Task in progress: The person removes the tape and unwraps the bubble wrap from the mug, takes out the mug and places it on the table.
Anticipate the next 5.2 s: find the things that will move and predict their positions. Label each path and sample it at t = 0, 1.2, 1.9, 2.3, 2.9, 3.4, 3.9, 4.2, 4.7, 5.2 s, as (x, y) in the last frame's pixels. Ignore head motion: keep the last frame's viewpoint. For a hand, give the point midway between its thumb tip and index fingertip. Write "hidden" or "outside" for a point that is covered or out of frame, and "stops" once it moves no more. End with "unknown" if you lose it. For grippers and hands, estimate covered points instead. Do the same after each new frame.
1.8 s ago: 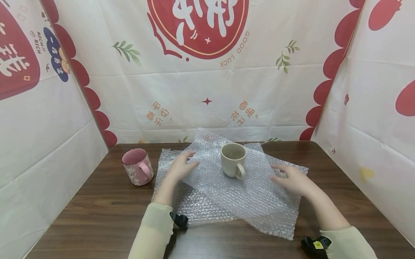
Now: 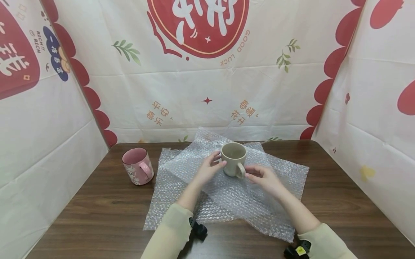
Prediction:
beige ceramic mug: (233, 159) (233, 159) (233, 158) (233, 157) (232, 156) (229, 156) (223, 157) (218, 159) (203, 165) (182, 170)
left hand: (230, 155) (232, 154) (232, 153) (231, 152) (231, 151) (228, 151) (222, 152) (217, 155) (202, 162) (181, 168)
right hand: (251, 171) (249, 175) (250, 174) (250, 172) (250, 171) (248, 172) (243, 175) (238, 177) (223, 183) (203, 187)

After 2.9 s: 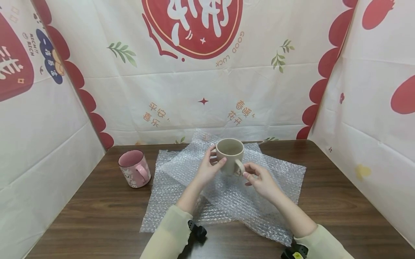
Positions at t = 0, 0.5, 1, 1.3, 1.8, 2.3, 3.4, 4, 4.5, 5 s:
beige ceramic mug: (230, 156) (226, 156) (221, 157) (215, 160) (200, 166) (179, 171) (137, 186) (125, 190) (123, 191) (122, 192)
left hand: (228, 151) (225, 152) (219, 153) (214, 156) (199, 163) (178, 169) (134, 184) (123, 188) (119, 190) (118, 191)
right hand: (247, 171) (245, 172) (240, 175) (235, 177) (221, 183) (201, 188) (158, 204) (147, 206) (144, 206) (144, 206)

